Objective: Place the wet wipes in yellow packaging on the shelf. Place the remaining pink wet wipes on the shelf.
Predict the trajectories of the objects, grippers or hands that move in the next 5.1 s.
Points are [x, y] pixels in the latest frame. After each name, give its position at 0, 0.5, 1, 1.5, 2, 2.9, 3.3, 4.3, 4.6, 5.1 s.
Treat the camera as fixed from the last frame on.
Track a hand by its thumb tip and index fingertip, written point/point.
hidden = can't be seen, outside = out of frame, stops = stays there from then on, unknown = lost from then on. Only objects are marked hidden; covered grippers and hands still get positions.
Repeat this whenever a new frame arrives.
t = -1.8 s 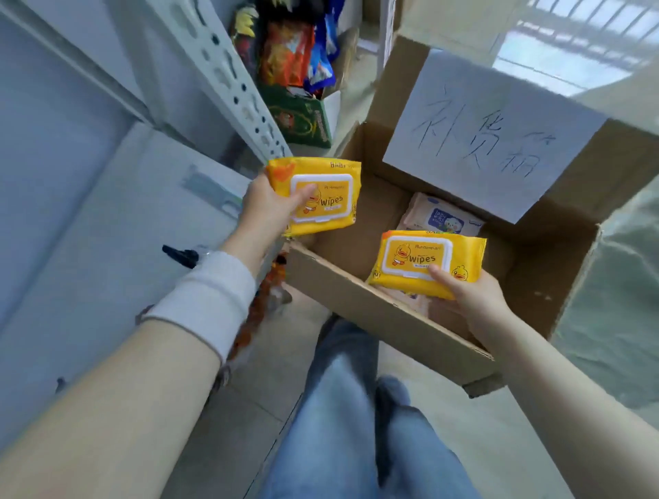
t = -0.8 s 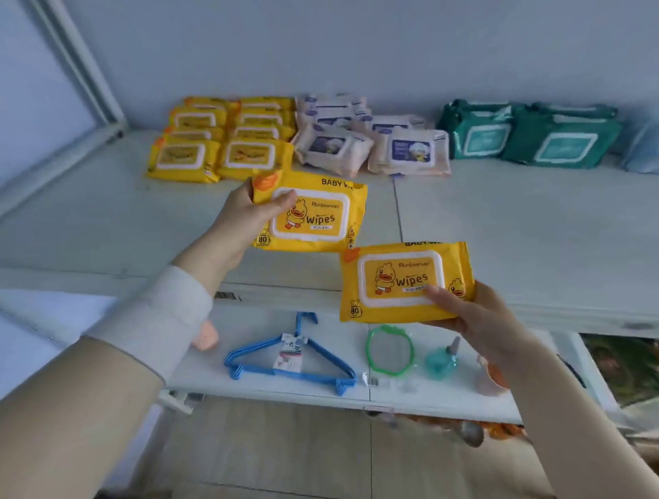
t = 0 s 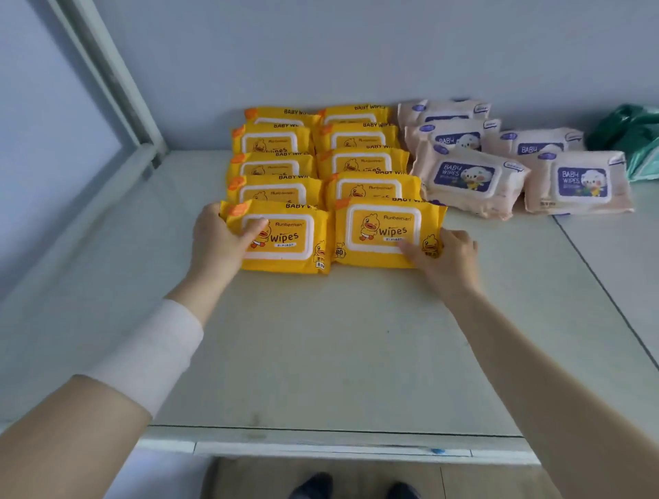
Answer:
pink wet wipes pack: outside outside outside outside outside outside outside [591, 253] [499, 196] [507, 201]
pink wet wipes pack: hidden hidden hidden outside outside outside outside outside outside [626, 211]
left hand: [264, 217]/[237, 211] outside/[648, 254] outside outside outside outside outside [567, 238]/[544, 216] [480, 184]/[472, 173] [490, 187]/[511, 140]
right hand: [395, 239]/[419, 248] outside outside outside outside outside outside outside outside/[645, 215] [630, 208]/outside

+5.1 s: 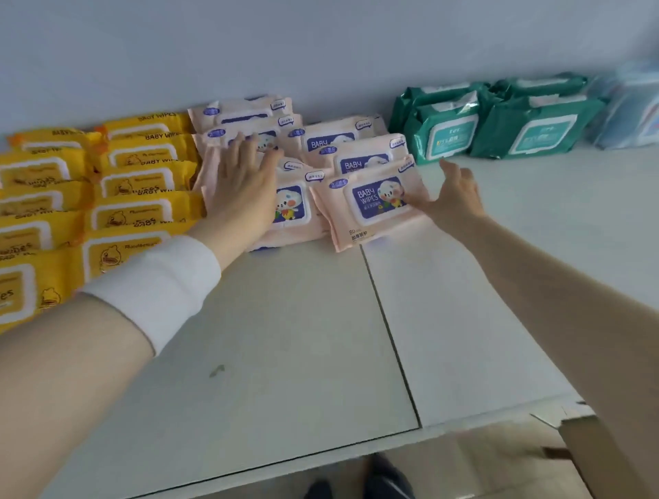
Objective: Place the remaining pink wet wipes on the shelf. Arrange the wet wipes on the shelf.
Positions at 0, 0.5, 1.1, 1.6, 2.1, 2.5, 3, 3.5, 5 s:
pink wet wipes pack: [280, 206] hidden hidden hidden hidden hidden hidden [258, 200] [258, 200]
pink wet wipes pack: [375, 202] hidden hidden hidden hidden hidden hidden [360, 188] [360, 188]
pink wet wipes pack: outside outside outside outside outside outside outside [386, 315] [304, 250]
pink wet wipes pack: outside outside outside outside outside outside outside outside [231, 247]
left hand: [263, 194]/[270, 143] outside outside outside outside outside outside [341, 329]/[342, 300] outside/[9, 212]
right hand: [400, 194]/[442, 159] outside outside outside outside outside outside outside outside/[22, 241]

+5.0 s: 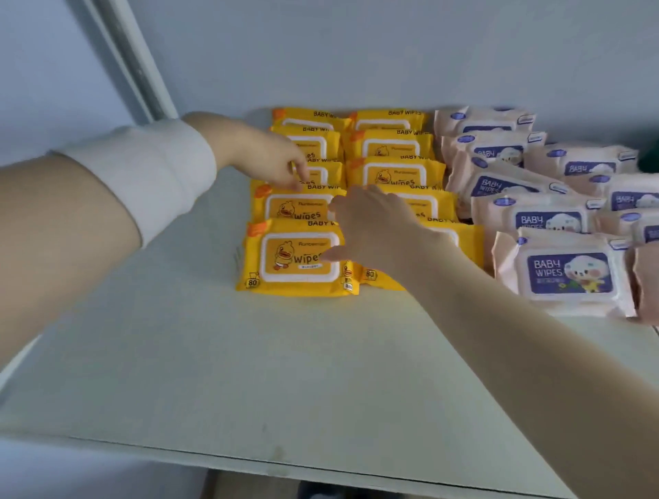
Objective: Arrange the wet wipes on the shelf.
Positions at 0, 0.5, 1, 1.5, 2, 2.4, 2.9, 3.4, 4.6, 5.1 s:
yellow wet wipes pack: [300, 258] [284, 244] [284, 235] [278, 207] [273, 200] [274, 182] [271, 168] [281, 165] [315, 148] [315, 148]
yellow wet wipes pack: [438, 252] [438, 252] [438, 252] [438, 252] [438, 252] [438, 252] [438, 252] [438, 252] [416, 254] [410, 240]
yellow wet wipes pack: [299, 204] [282, 200] [280, 190] [278, 168] [276, 167] [278, 152] [282, 139] [302, 136] [306, 127] [306, 127]
yellow wet wipes pack: [317, 175] [317, 175] [297, 175] [288, 155] [280, 151] [283, 138] [296, 128] [302, 124] stops
yellow wet wipes pack: [311, 145] [311, 145] [311, 145] [311, 145] [309, 141] [311, 130] [299, 117] [295, 113] [305, 112] [305, 112]
left hand: [304, 188]/[308, 183] [295, 185]/[299, 197] [301, 150]/[298, 167] [292, 111]/[308, 144] [284, 135]/[289, 121] [288, 119]/[292, 108] [284, 170]/[293, 118] [283, 190]/[290, 126] [401, 210]/[395, 180] [395, 203]/[403, 193]
right hand: [316, 256]/[334, 213] [293, 265]/[293, 196] [291, 259]/[310, 186] [290, 234]/[306, 160] [288, 230]/[304, 158] [290, 212]/[305, 146] [298, 196]/[313, 127] [315, 176]/[344, 131] [417, 288]/[416, 206] [412, 264]/[424, 172]

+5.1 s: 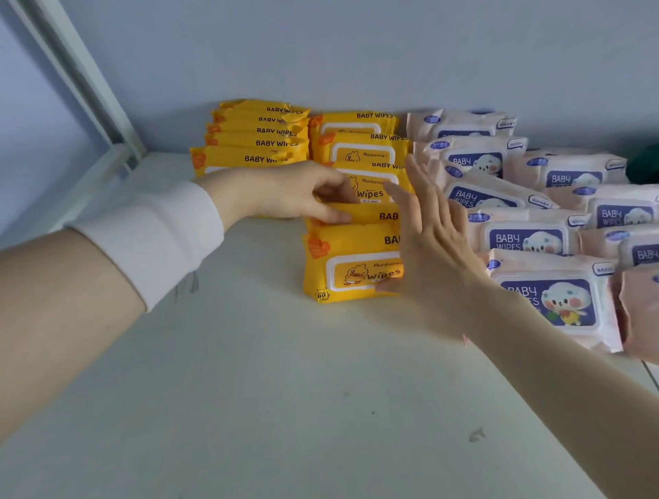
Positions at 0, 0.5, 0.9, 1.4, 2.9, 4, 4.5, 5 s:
yellow wet wipes pack: [366, 263] [360, 257] [356, 236] [355, 235] [354, 190] [378, 195] stops
yellow wet wipes pack: [362, 215] [352, 207] [349, 189] [346, 186] [364, 151] hidden hidden hidden
yellow wet wipes pack: [371, 186] [373, 189] [364, 175] [348, 172] [368, 142] hidden hidden hidden
yellow wet wipes pack: [362, 150] [362, 150] [362, 150] [372, 158] [360, 127] stops
pink wet wipes pack: [486, 193] [486, 193] [486, 193] [486, 193] [486, 193] [486, 193] [469, 187] [463, 170]
pink wet wipes pack: [472, 156] [472, 156] [472, 156] [472, 156] [472, 156] [484, 158] [481, 153] [476, 126]
left hand: [350, 221]/[359, 210] [349, 205]/[360, 163] [368, 175]/[364, 167] [367, 164]/[365, 143] [339, 200]/[342, 127] [460, 148]/[445, 142] [462, 135]/[455, 137] [465, 119]/[463, 125]
right hand: [370, 290]/[381, 187] [358, 285]/[377, 199] [354, 263]/[374, 183] [355, 257]/[366, 169] [359, 201]/[427, 132] [491, 200]/[521, 207] [474, 206]/[497, 193] [462, 172]/[476, 149]

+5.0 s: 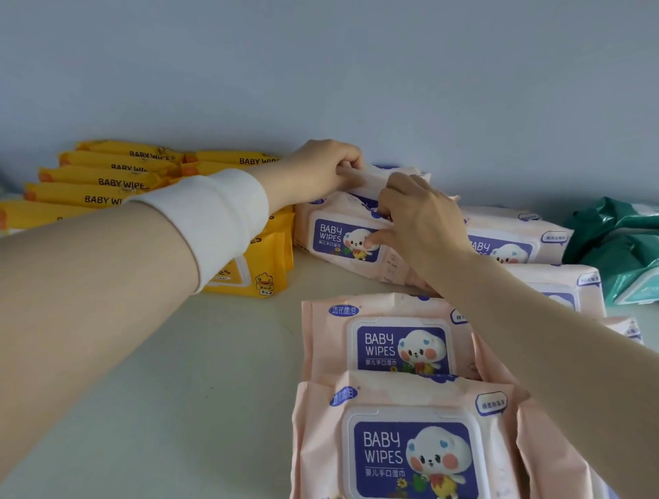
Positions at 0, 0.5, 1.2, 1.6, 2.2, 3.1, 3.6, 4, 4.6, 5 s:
pink wet wipes pack: [391, 342] [391, 342] [391, 342] [391, 342] [391, 342] [385, 231] [380, 214] [384, 210] [332, 196] [332, 196]
pink wet wipes pack: [408, 448] [408, 448] [408, 448] [408, 448] [408, 448] [365, 288] [365, 265] [365, 262] [416, 286] [416, 286]
pink wet wipes pack: [561, 448] [561, 448] [561, 448] [561, 448] [561, 448] [561, 448] [561, 448] [561, 448] [561, 448] [614, 473]
pink wet wipes pack: [352, 239] [361, 239] [372, 237] [367, 229] [388, 190] stops
pink wet wipes pack: [373, 185] [384, 188] [396, 190] [393, 183] [381, 175] stops
left hand: [364, 174]/[364, 181] [368, 247]/[369, 175] [384, 243]/[353, 177] [358, 239]/[355, 172] [399, 215]/[397, 168] [391, 230]/[388, 221] [350, 278]/[363, 193] [354, 257]/[358, 177] [549, 268]/[546, 211] [510, 201]/[459, 213]
right hand: [362, 237]/[380, 209] [382, 254]/[416, 219] [392, 263]/[430, 204] [392, 251]/[431, 198] [398, 266]/[440, 195] [384, 323]/[407, 264] [385, 282]/[419, 192] [390, 277]/[442, 206] outside/[622, 323] [633, 462]/[555, 307]

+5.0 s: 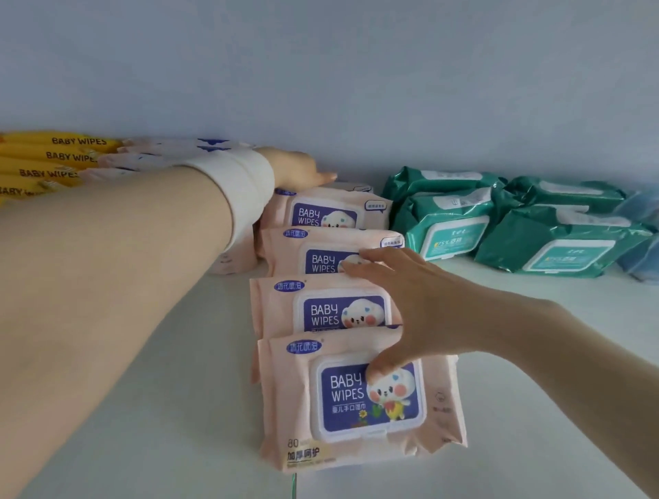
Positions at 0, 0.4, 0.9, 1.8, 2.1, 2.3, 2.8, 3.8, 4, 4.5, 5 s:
pink wet wipes pack: [329, 307] [329, 307] [329, 307] [329, 307] [329, 307] [329, 307] [329, 307] [341, 233] [330, 225] [341, 201] [342, 188]
pink wet wipes pack: [362, 396] [368, 400] [359, 386] [356, 377] [357, 378] [354, 373] [353, 373] [337, 305] [330, 298] [332, 249] [335, 242]
pink wet wipes pack: [332, 253] [332, 253] [332, 253] [332, 253] [332, 253] [332, 253] [340, 244] [345, 188] [345, 186] [334, 182] [339, 174]
pink wet wipes pack: [329, 211] [329, 211] [329, 211] [328, 210] [326, 202] [322, 180] [314, 156] stops
pink wet wipes pack: [345, 187] [342, 188] [339, 183] [323, 141] stops
left hand: [333, 174]/[302, 189] [328, 199]/[301, 200] [331, 201]/[319, 190] [334, 225]/[336, 198] [331, 232]/[324, 209] [332, 200]/[332, 164] [332, 268]/[319, 249] [324, 240]/[335, 190] [314, 226]/[326, 185] [294, 256]/[313, 184] [307, 250]/[306, 169]
right hand: [358, 381]/[334, 260] [365, 408]/[341, 262] [355, 392]/[341, 260] [352, 390]/[335, 262] [351, 387]/[336, 261] [350, 383]/[335, 258] [348, 378]/[335, 254] [352, 337]/[384, 250] [357, 320]/[386, 243] [363, 268]/[396, 249] [354, 261]/[377, 267]

